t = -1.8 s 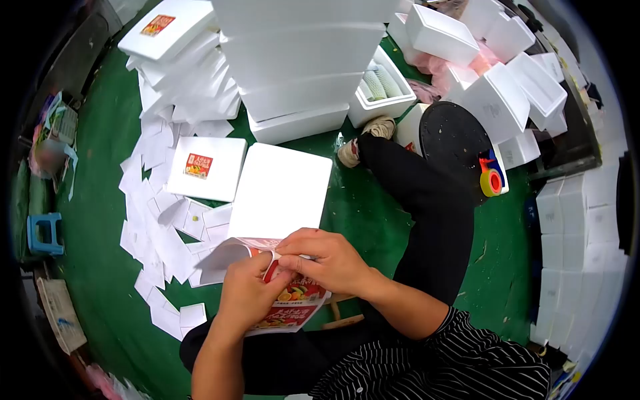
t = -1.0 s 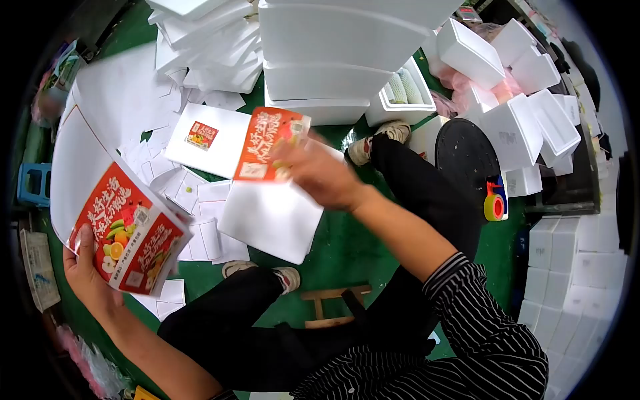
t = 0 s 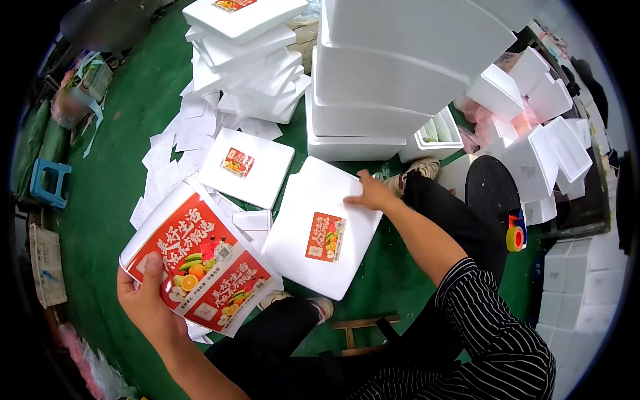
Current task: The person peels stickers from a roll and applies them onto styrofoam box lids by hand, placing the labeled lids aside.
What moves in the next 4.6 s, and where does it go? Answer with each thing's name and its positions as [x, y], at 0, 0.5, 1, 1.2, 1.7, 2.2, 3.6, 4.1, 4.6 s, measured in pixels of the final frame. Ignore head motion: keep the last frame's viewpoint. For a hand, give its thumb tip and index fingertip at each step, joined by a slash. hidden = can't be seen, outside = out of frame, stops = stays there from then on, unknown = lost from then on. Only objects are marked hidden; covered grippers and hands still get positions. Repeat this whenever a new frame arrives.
strip of red stickers on white backing: [198, 260] [199, 250] [260, 248] [318, 238] [334, 292] [238, 222] [129, 244] [150, 230] [289, 214]
white styrofoam lid: [322, 228] [270, 171] [252, 159] [252, 159] [252, 159] [252, 159] [252, 159] hidden hidden
white styrofoam lid: hidden [416, 227] [416, 227] [416, 227] [416, 227] [416, 227] [286, 196] [253, 164] [253, 164]
white styrofoam lid: hidden hidden hidden hidden hidden [393, 265] [393, 265] [310, 236] [374, 256]
red fruit sticker: [326, 237] [252, 176] [240, 164] [240, 164] [240, 164] [240, 164] [240, 164] hidden hidden
red fruit sticker: hidden hidden hidden [316, 203] [323, 250] [407, 169] [287, 188] [239, 158] [239, 158]
red fruit sticker: hidden hidden hidden [329, 288] [374, 311] [232, 276] [120, 247] [135, 241] [293, 255]
left hand: [149, 251]/[144, 245] [146, 255]/[140, 245] [225, 246]/[222, 241] [326, 284]/[306, 260] [353, 292]/[330, 307] [201, 254]/[194, 240] [93, 267]/[95, 260] [106, 254]/[106, 243] [262, 242]/[256, 235]
right hand: [348, 202]/[361, 179] [304, 157]/[316, 155] [298, 246]/[297, 209] [358, 215]/[362, 186] [371, 301]/[363, 285] [443, 171]/[436, 160] [338, 172]/[350, 172] [328, 214]/[341, 187] [392, 175]/[374, 156]

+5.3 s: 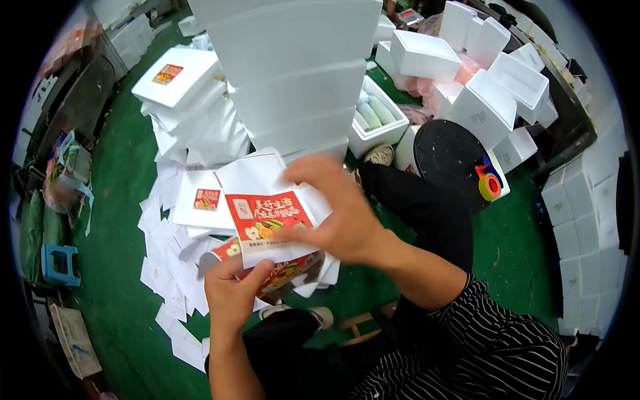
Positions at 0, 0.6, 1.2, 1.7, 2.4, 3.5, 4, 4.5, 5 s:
strip of red stickers on white backing: [265, 220] [262, 222] [273, 207] [256, 239] [259, 252] [177, 240] [158, 261] [183, 255] [177, 256]
white styrofoam lid: [322, 245] [322, 245] [322, 245] [322, 245] [322, 245] [322, 245] [322, 245] [319, 222] [321, 223]
red fruit sticker: [270, 220] [257, 210] [273, 202] [262, 227] [263, 243] [305, 234] [313, 226] [337, 226] [328, 228]
left hand: [266, 264]/[262, 254] [257, 252]/[255, 241] [251, 247]/[254, 235] [276, 267]/[271, 260] [276, 263]/[271, 256] [116, 281]/[121, 269] [116, 289]/[120, 278] [118, 281]/[123, 271] [115, 282]/[120, 272]
right hand: [282, 226]/[287, 174] [303, 210]/[300, 193] [302, 213]/[292, 202] [280, 266]/[275, 247] [277, 251]/[274, 252] [306, 258]/[299, 247] [306, 225]/[321, 201] [347, 209]/[369, 197] [350, 217]/[373, 207]

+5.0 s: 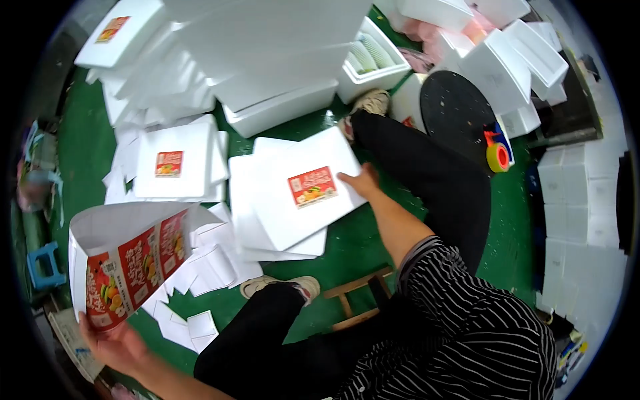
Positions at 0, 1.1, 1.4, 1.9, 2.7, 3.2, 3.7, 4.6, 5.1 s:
strip of red stickers on white backing: [135, 260] [155, 269] [192, 273] [244, 316] [203, 270] [114, 267] [129, 260] [110, 279] [87, 279]
white styrofoam lid: [305, 188] [149, 171] [149, 171] [149, 171] [149, 171] [149, 171] [149, 171] [149, 171] hidden
white styrofoam lid: [255, 215] [255, 215] [255, 215] [255, 215] [255, 215] [255, 215] [255, 215] [247, 229] [162, 150]
red fruit sticker: [312, 187] [149, 172] [149, 172] [149, 172] [149, 172] [149, 172] [149, 172] [149, 172] hidden
red fruit sticker: hidden [132, 214] [150, 217] [232, 283] [226, 186] [294, 197] [286, 197] [265, 238] [158, 154]
red fruit sticker: hidden hidden hidden hidden [204, 299] [101, 263] [111, 254] [79, 282] [72, 274]
left hand: [80, 317]/[82, 300] [162, 325]/[98, 266] [206, 312]/[179, 272] [245, 315]/[226, 294] [181, 318]/[145, 266] [101, 292]/[85, 281] [111, 287]/[92, 269] [86, 310]/[77, 301] [78, 303]/[84, 292]
right hand: [339, 176]/[365, 164] [170, 261]/[173, 214] [245, 263]/[285, 140] [218, 331]/[213, 302] [267, 151]/[259, 153] [304, 218]/[296, 211] [285, 187]/[284, 158] [293, 200]/[291, 173] [205, 166]/[219, 152]

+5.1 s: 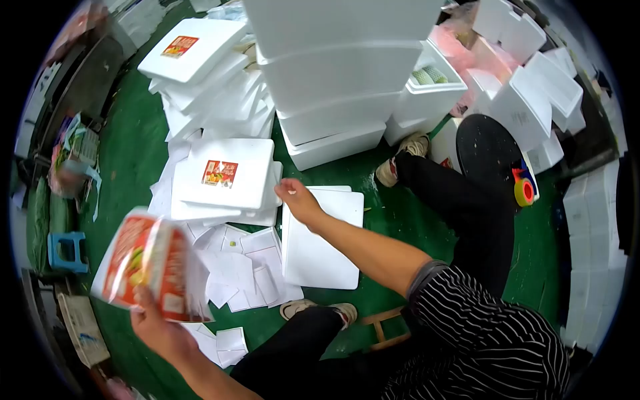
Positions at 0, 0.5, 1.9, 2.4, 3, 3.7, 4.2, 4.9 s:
strip of red stickers on white backing: [150, 268] [272, 256] [186, 285] [195, 267] [177, 279] [240, 289] [291, 323] [192, 263]
white styrofoam lid: [322, 240] [322, 240] [322, 240] [322, 240] [308, 249] [227, 171] stops
red fruit sticker: [132, 260] [250, 201] [301, 209] [319, 237] [308, 261] [223, 170] stops
red fruit sticker: hidden [290, 283] [146, 278] [167, 260] [144, 278] [221, 240] [284, 278] [301, 169]
left hand: [134, 287]/[140, 280] [289, 298]/[268, 266] [139, 295]/[134, 285] [156, 272]/[142, 264] [138, 305]/[128, 292] [209, 288]/[199, 270] [288, 305]/[279, 279] [193, 309]/[169, 283]
right hand: [275, 189]/[284, 179] [319, 237]/[356, 170] [318, 237]/[309, 232] [320, 232]/[310, 214] [333, 225]/[332, 201] [249, 279]/[252, 229] [279, 304]/[275, 289] [348, 154]/[339, 152]

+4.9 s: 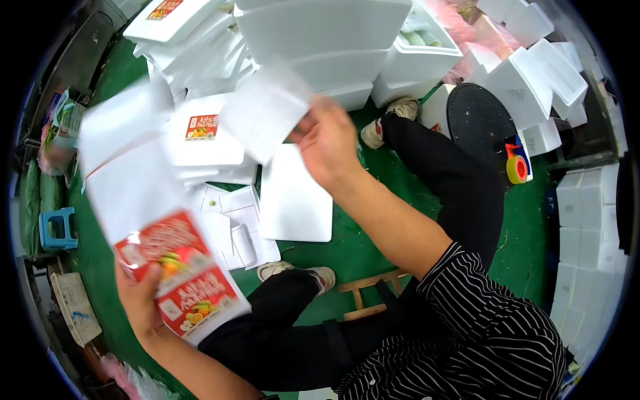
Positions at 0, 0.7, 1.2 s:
strip of red stickers on white backing: [155, 215] [160, 250] [152, 241]
white styrofoam lid: [295, 197] [295, 197] [238, 157]
red fruit sticker: [265, 112] [296, 185] [287, 212]
left hand: [154, 263]/[134, 237] [110, 247]/[112, 243] [106, 251]/[106, 240]
right hand: [316, 96]/[307, 96] [295, 184]/[290, 167] [306, 181]/[311, 162]

